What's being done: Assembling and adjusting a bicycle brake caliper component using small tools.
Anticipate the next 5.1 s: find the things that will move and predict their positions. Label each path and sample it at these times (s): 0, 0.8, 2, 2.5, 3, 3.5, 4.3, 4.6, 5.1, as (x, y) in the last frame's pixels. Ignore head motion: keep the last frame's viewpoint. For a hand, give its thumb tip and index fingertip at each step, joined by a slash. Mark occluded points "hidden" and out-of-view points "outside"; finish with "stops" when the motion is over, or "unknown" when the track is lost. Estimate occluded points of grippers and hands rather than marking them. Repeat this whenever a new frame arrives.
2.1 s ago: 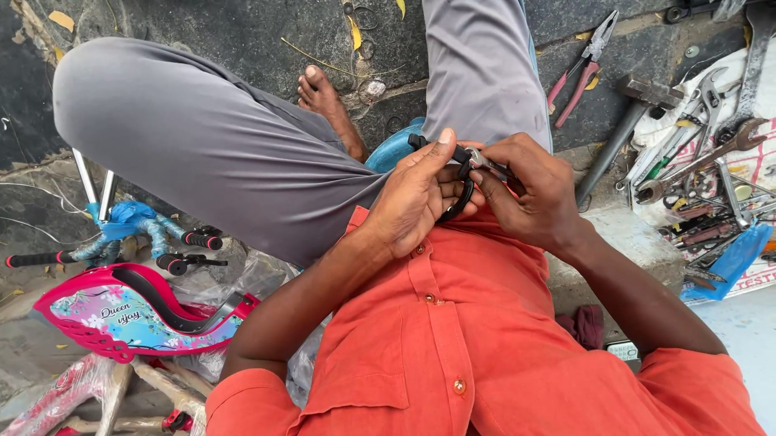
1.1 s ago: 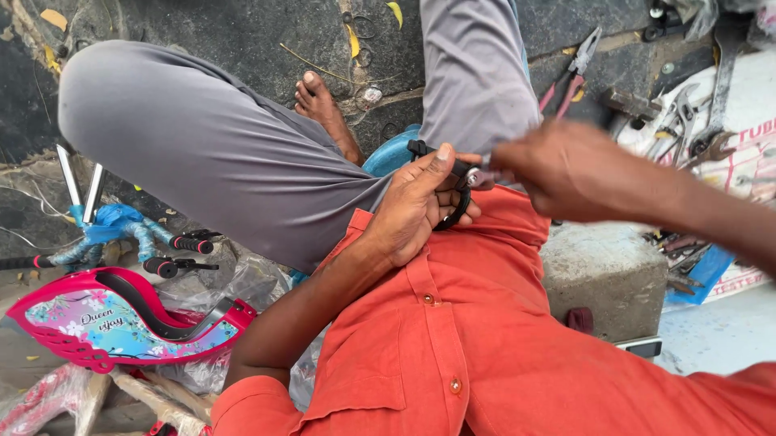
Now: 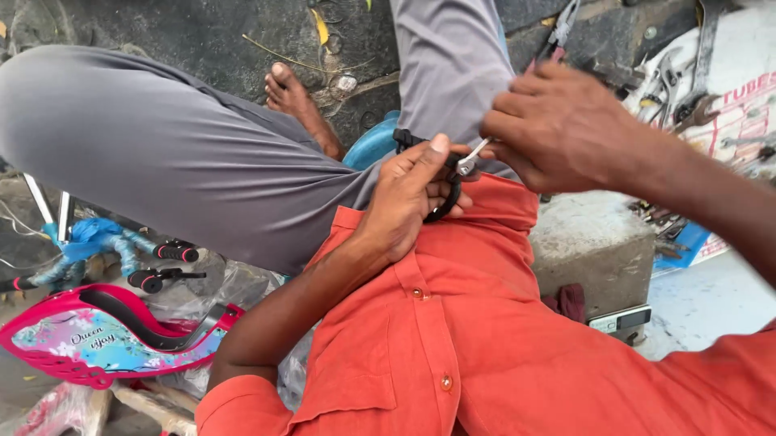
black brake caliper: hidden hidden hidden (502, 30) (408, 133) (397, 151) (439, 211) (446, 235) (457, 228)
small silver wrench: (479, 151) (481, 160) hidden outside (500, 103) (466, 154) (509, 113) (505, 226) (586, 131)
left hand: (436, 140)/(467, 155) (445, 140)/(480, 159) (189, 205)/(179, 203) (393, 131)/(377, 32) (404, 157)/(435, 115) (413, 205)/(425, 141) (447, 252)/(430, 159) (454, 271)/(438, 179) (449, 262)/(442, 176)

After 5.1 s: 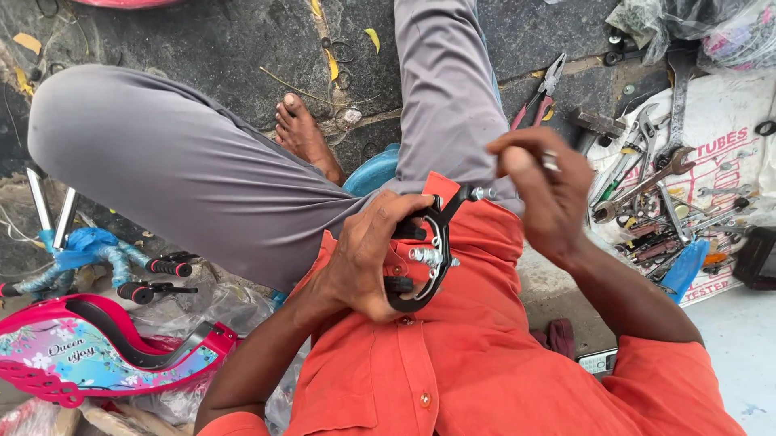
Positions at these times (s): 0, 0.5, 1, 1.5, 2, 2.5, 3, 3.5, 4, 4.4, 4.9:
black brake caliper: (436, 246) (437, 236) (438, 227) (438, 218) (447, 229) (447, 227) (448, 227) (448, 228) (452, 229) (454, 229) (405, 180)
small silver wrench: (549, 162) (540, 224) (505, 222) (496, 217) (533, 209) (519, 199) (520, 204) (518, 203) (535, 207) (534, 181) (506, 119)
left hand: (428, 279)/(423, 196) (427, 267)/(415, 178) (426, 264)/(414, 174) (428, 252)/(410, 166) (429, 265)/(421, 174) (433, 264)/(423, 173) (432, 264)/(426, 173) (435, 266)/(425, 174) (438, 267)/(428, 175) (440, 265)/(430, 175) (429, 249)/(417, 148)
right hand: (495, 168)/(482, 167) (487, 179)/(514, 149) (483, 169)/(487, 151) (489, 160)/(487, 143) (487, 162)/(504, 165) (490, 157)/(506, 159) (488, 160)/(503, 160) (488, 159)/(503, 158) (492, 162)/(506, 161) (500, 154)/(524, 169) (553, 114)/(521, 101)

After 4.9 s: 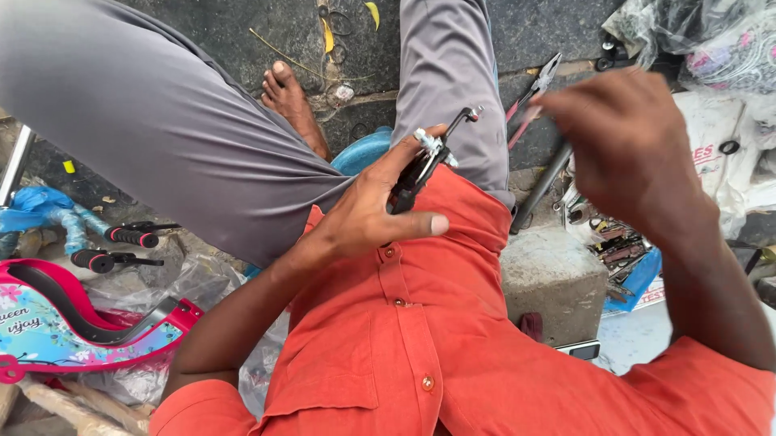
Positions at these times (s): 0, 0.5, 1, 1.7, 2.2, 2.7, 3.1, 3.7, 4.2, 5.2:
black brake caliper: (427, 160) (430, 176) (441, 182) (432, 177) (438, 179) (440, 184) (439, 174) (449, 168) (447, 165) (454, 175)
small silver wrench: (533, 113) (531, 109) (513, 142) (523, 98) (499, 150) (479, 146) (497, 229) (510, 160) hidden hidden
left hand: (445, 232)/(442, 129) (444, 227)/(445, 156) (451, 241)/(455, 161) (444, 236)/(447, 157) (443, 237)/(455, 157) (445, 239)/(450, 149) (450, 233)/(448, 138) (465, 240)/(455, 129) (456, 230)/(449, 131) (461, 253)/(460, 138)
right hand: (581, 112)/(552, 96) (498, 159)/(478, 134) (553, 122)/(523, 118) (494, 147)/(479, 135) (533, 141)/(502, 137) (493, 157)/(474, 148) (467, 193)/(491, 167) (476, 168)/(471, 179) (476, 168)/(477, 154) (491, 184)/(487, 171)

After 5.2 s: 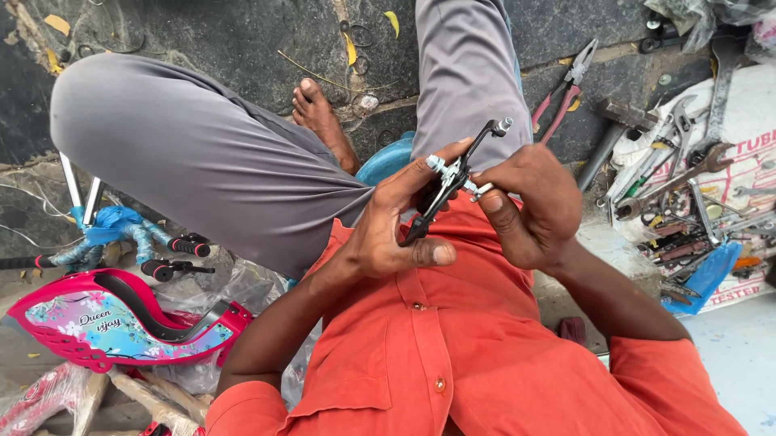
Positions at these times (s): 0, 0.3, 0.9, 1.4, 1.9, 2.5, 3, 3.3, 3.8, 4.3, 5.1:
black brake caliper: (450, 183) (456, 187) (449, 185) (459, 206) (433, 172) (425, 128) (411, 183) (401, 187) (407, 203) (406, 221) (403, 224)
small silver wrench: hidden hidden hidden (526, 121) (514, 111) (442, 153) (465, 147) (407, 206) (412, 181) (439, 184) (428, 193)
left hand: (458, 262)/(458, 142) (459, 268)/(472, 151) (455, 267)/(450, 129) (450, 249)/(435, 147) (366, 118)/(383, 87) (415, 150)/(421, 117) (416, 230)/(428, 184) (429, 213)/(422, 154) (428, 219)/(421, 180) (380, 167)/(426, 180) (383, 170)/(427, 180)
right hand: (490, 189)/(487, 175) (481, 196)/(484, 183) (486, 188)/(467, 211) (521, 139)/(483, 160) (475, 136)/(471, 134) (446, 169)/(431, 164) (488, 204)/(472, 193) (426, 189)/(421, 178) (435, 195)/(414, 163) (444, 206)/(435, 176) (456, 183)/(428, 177)

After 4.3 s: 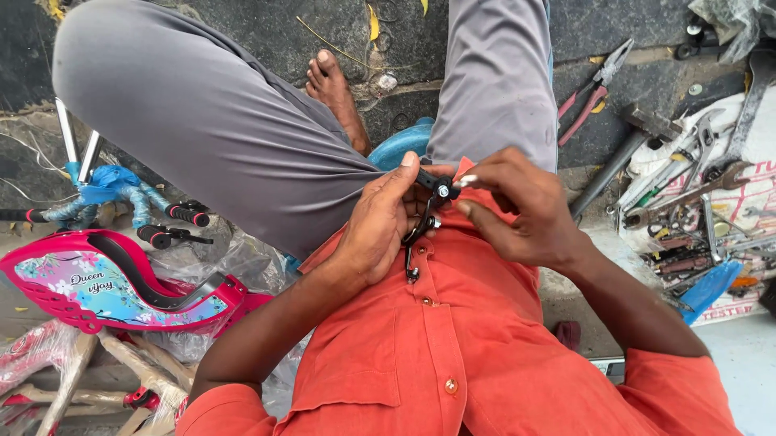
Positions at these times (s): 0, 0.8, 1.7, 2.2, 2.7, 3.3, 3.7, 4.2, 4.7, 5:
small silver wrench: (467, 180) (457, 189) (481, 185) (453, 184) (468, 224) (457, 179) (469, 199) (466, 192) (469, 189) (465, 198)
left hand: (406, 156)/(451, 174) (410, 160)/(453, 174) (416, 165)/(458, 180) (408, 164)/(451, 183) (406, 165)/(452, 179) (408, 164)/(452, 179) (407, 166)/(451, 178) (412, 168)/(455, 181) stops
right hand: (469, 204)/(465, 172) (489, 182)/(459, 172) (521, 169)/(496, 156) (468, 190)/(469, 161) (451, 209)/(448, 190) (489, 171)/(460, 165) (494, 208)/(482, 195) (495, 196)/(475, 179) (493, 186)/(492, 174) (477, 199)/(479, 197)

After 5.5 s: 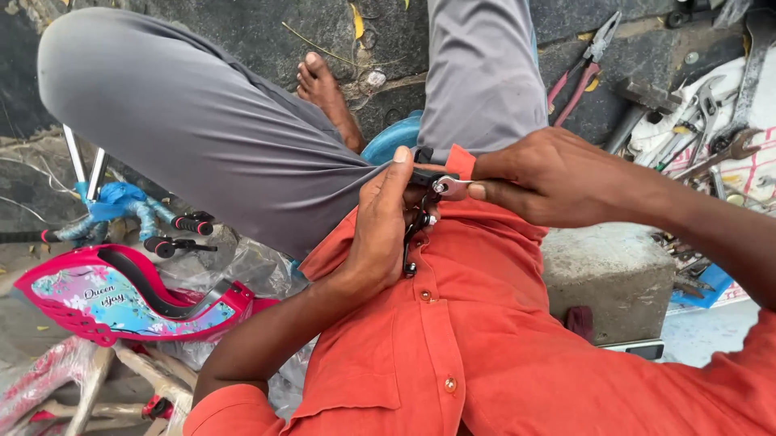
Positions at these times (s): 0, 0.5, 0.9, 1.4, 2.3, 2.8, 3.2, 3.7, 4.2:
black brake caliper: (422, 213) (429, 215) (430, 209) (391, 204) (415, 203) (424, 212) (425, 209) (429, 202) (432, 199)
small silver wrench: (461, 188) (462, 180) (461, 195) (433, 135) (441, 195) (436, 194) (431, 194) (449, 167) (462, 158)
left hand: (398, 153)/(440, 178) (420, 158)/(458, 183) (414, 160)/(445, 181) (327, 164)/(362, 160) (400, 171)/(422, 196) (416, 167)/(441, 186) (395, 151)/(438, 177) (406, 173)/(430, 154) (404, 154)/(445, 155)
right hand: (471, 202)/(460, 182) (480, 181)/(496, 166) (461, 197)/(476, 192) (419, 164)/(407, 167) (453, 199)/(451, 198) (478, 186)/(445, 169) (442, 196)/(442, 182) (442, 176)/(443, 160) (454, 183)/(452, 170)

